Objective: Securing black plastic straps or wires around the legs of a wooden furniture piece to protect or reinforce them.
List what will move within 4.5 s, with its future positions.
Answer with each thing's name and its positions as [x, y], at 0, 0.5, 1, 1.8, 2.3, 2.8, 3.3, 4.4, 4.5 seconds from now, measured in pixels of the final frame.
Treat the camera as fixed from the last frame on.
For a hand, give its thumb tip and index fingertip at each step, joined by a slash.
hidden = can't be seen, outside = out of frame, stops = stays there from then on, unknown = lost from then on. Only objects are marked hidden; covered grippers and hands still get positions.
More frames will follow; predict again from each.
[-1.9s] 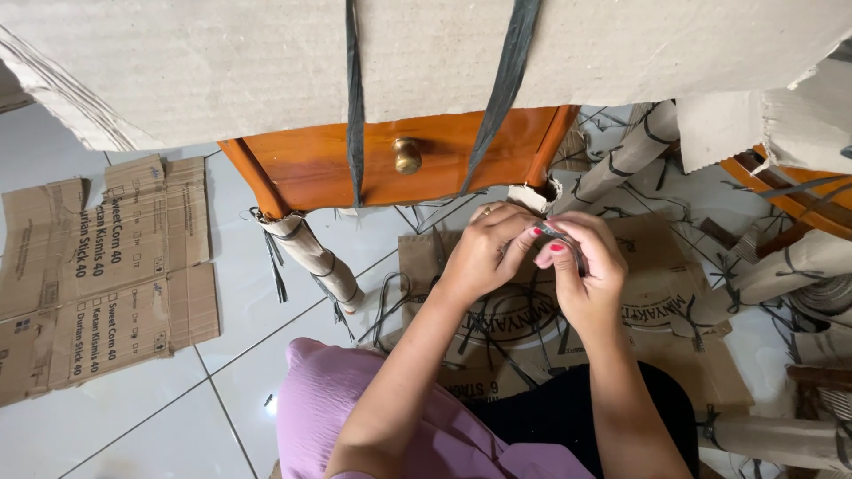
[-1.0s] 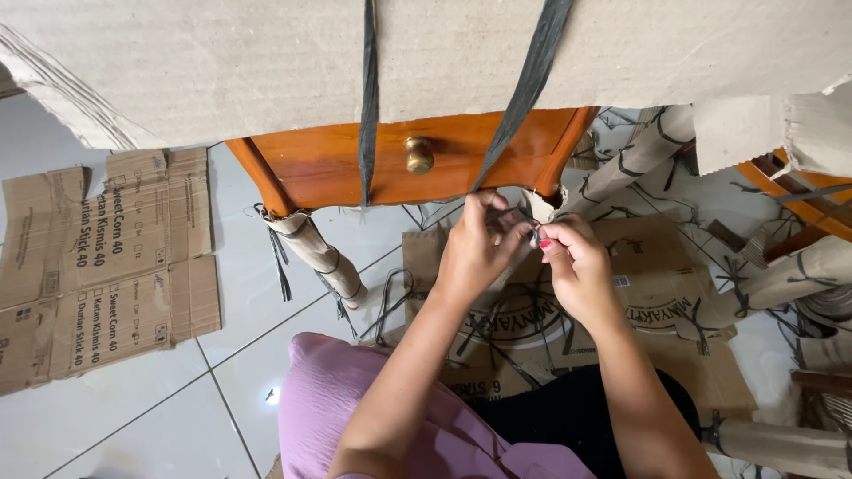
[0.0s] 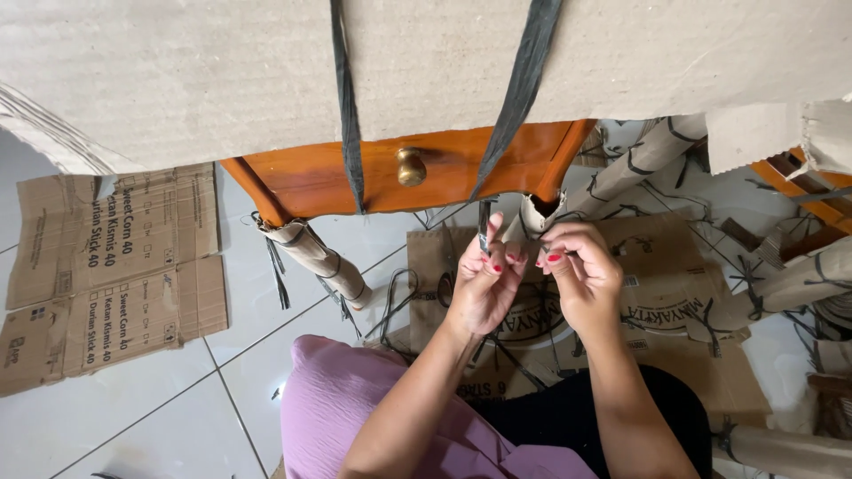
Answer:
left hand: [498, 252]/[500, 222] [479, 208]/[476, 210] [483, 216]/[469, 212] [534, 230]/[538, 227] [544, 233]/[537, 238] [531, 232]/[524, 240] [525, 252]/[534, 219] [524, 239]/[512, 223] [520, 239]/[509, 235]
right hand: [553, 246]/[546, 257] [576, 232]/[572, 249] [568, 227]/[569, 241] [550, 224]/[555, 233] [535, 240]/[536, 248] [550, 237]/[546, 239] [546, 239]/[548, 232] [537, 242]/[540, 231] [538, 241]/[540, 234]

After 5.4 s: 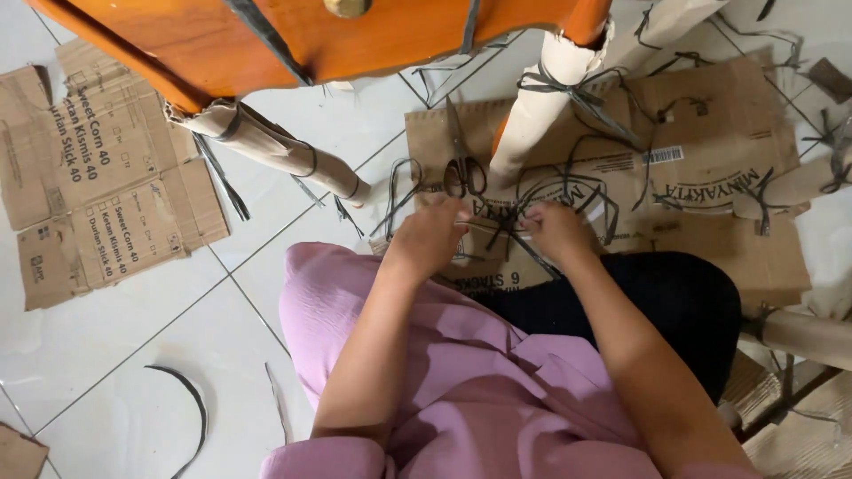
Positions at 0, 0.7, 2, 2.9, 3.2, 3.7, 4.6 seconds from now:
black plastic strap: [498, 226] [522, 234] [555, 166] [527, 150] [500, 104] [513, 145] [512, 151]
left hand: [463, 227]/[466, 215] [514, 200]/[507, 221] [517, 153]/[489, 132] [509, 131]/[500, 127] [514, 133]/[490, 69] [501, 130]/[503, 121] [536, 176]/[532, 171]
right hand: [526, 225]/[529, 218] [541, 240]/[531, 236] [625, 207]/[624, 207] [582, 121]/[572, 113] [547, 130]/[545, 125] [541, 138]/[536, 121] [521, 154]/[508, 151]

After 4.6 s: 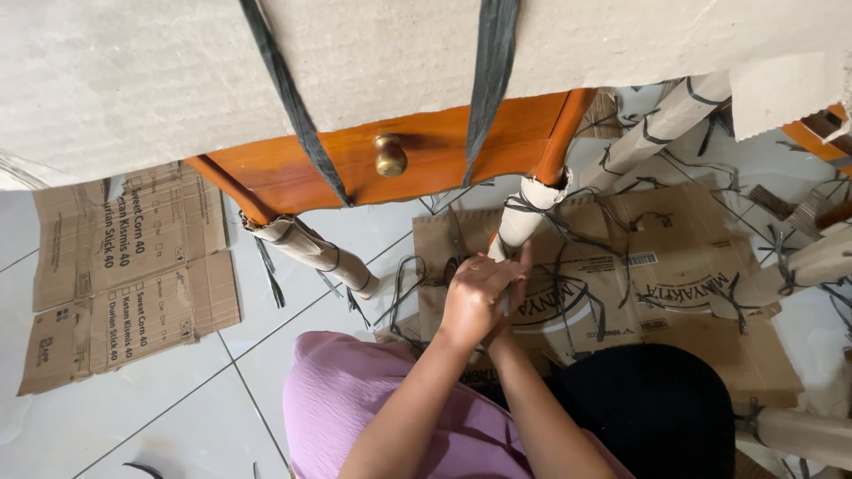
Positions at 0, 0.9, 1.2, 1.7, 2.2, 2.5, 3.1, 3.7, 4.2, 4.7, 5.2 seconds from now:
black plastic strap: [505, 253] [533, 259] [518, 273] [523, 270] [510, 251] [516, 252] [512, 258] [506, 248] [515, 249] [527, 259] [521, 251]
left hand: [526, 274]/[522, 270] [517, 253]/[523, 253] [523, 268]/[530, 259] [516, 261]/[521, 269] [499, 248]/[502, 251] [502, 251]/[505, 238] [505, 257]/[507, 259] [471, 254]/[474, 253] [506, 252]/[513, 257] [525, 249]/[527, 245] [522, 249]/[527, 254]
right hand: [513, 256]/[501, 253] [540, 273]/[554, 266] [507, 279]/[516, 289] [515, 279]/[528, 256] [523, 264]/[513, 263] [527, 262]/[515, 264] [519, 270]/[516, 263] [537, 239]/[541, 234] [540, 241]/[537, 236] [530, 275]/[532, 272] [526, 259]/[521, 260]

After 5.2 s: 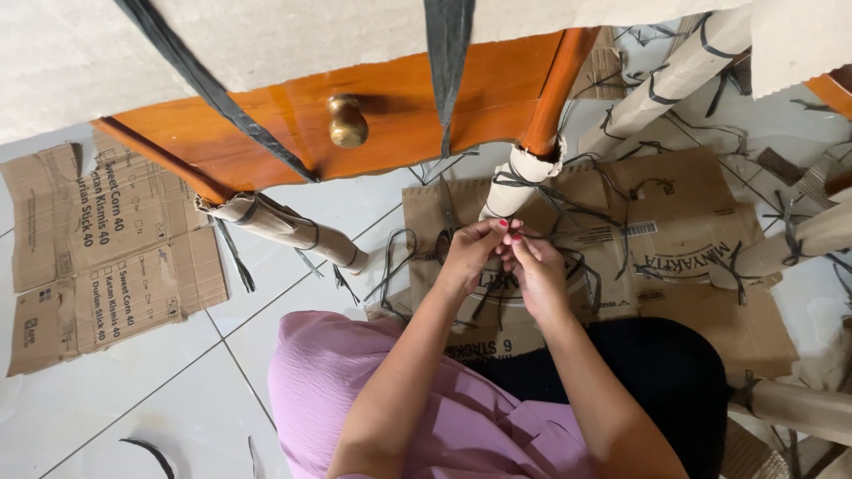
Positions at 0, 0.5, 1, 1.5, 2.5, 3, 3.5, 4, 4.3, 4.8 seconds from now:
left hand: [511, 223]/[516, 228] [510, 230]/[504, 221] [504, 232]/[503, 225] [502, 231]/[501, 225] [512, 234]/[507, 223] [488, 224]/[467, 210] [474, 223]/[459, 215] [498, 301]/[499, 295] [489, 296]/[480, 282] [480, 304]/[477, 296]
right hand: [515, 233]/[510, 234] [515, 226]/[512, 222] [511, 227]/[512, 222] [504, 224]/[511, 221] [521, 225]/[517, 216] [518, 220]/[523, 213] [517, 236]/[525, 222] [562, 315]/[564, 298] [544, 286]/[546, 273] [532, 284]/[531, 283]

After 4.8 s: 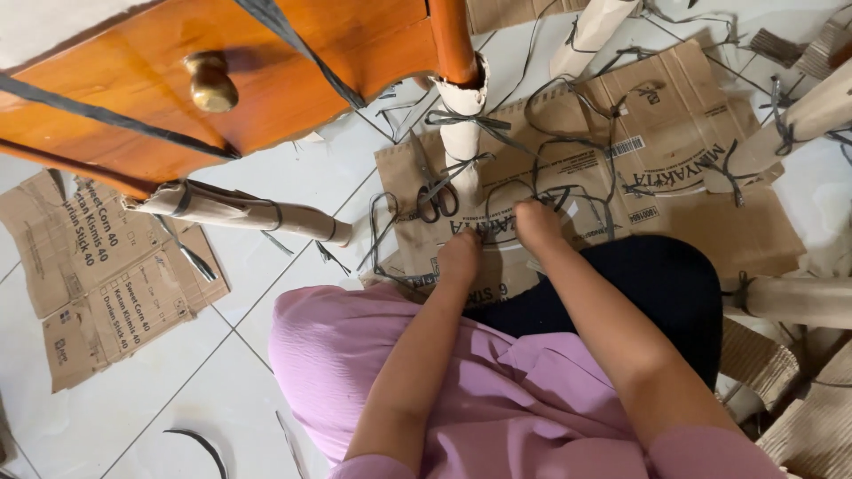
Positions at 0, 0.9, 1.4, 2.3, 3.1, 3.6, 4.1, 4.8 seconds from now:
black plastic strap: [503, 189] [490, 213] [564, 164] [527, 151] [484, 180] [483, 186] [481, 210] [485, 220]
left hand: [472, 249]/[468, 243] [448, 237]/[449, 234] [469, 248]/[467, 243] [473, 252]/[469, 250] [437, 172]/[438, 172] [458, 197]/[460, 200] [473, 213]/[474, 214] [474, 221]/[483, 214]
right hand: [520, 220]/[519, 220] [522, 216]/[526, 211] [591, 181]/[599, 178] [528, 153]/[528, 148] [491, 162]/[488, 158] [490, 175]/[486, 170] [490, 227]/[487, 225] [486, 217]/[478, 214]

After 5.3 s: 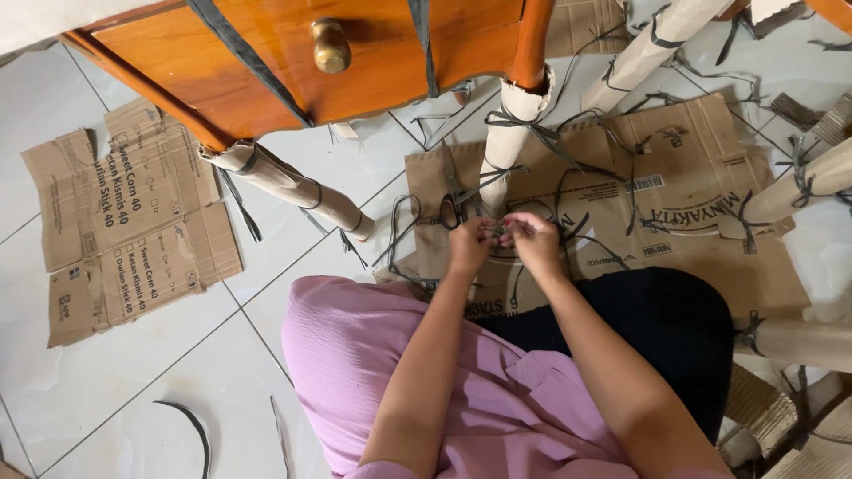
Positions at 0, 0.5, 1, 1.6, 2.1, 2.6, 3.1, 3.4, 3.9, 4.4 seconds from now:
black plastic strap: [499, 229] [502, 228] [507, 228] [499, 225] [499, 232] [506, 227] [494, 224] [495, 224] [495, 219] [500, 211]
left hand: [489, 239]/[490, 222] [488, 236]/[484, 231] [500, 239]/[498, 236] [492, 231]/[492, 207] [487, 229]/[495, 226] [497, 237]/[499, 231] [474, 218]/[473, 218] [486, 217]/[478, 214] [457, 213]/[454, 205] [465, 215]/[471, 207]
right hand: [513, 226]/[507, 218] [524, 219]/[528, 207] [518, 222]/[517, 213] [501, 234]/[502, 223] [503, 232]/[501, 226] [506, 228]/[505, 219] [516, 227]/[515, 223] [512, 226]/[510, 222] [522, 233]/[519, 230] [516, 208]/[517, 199]

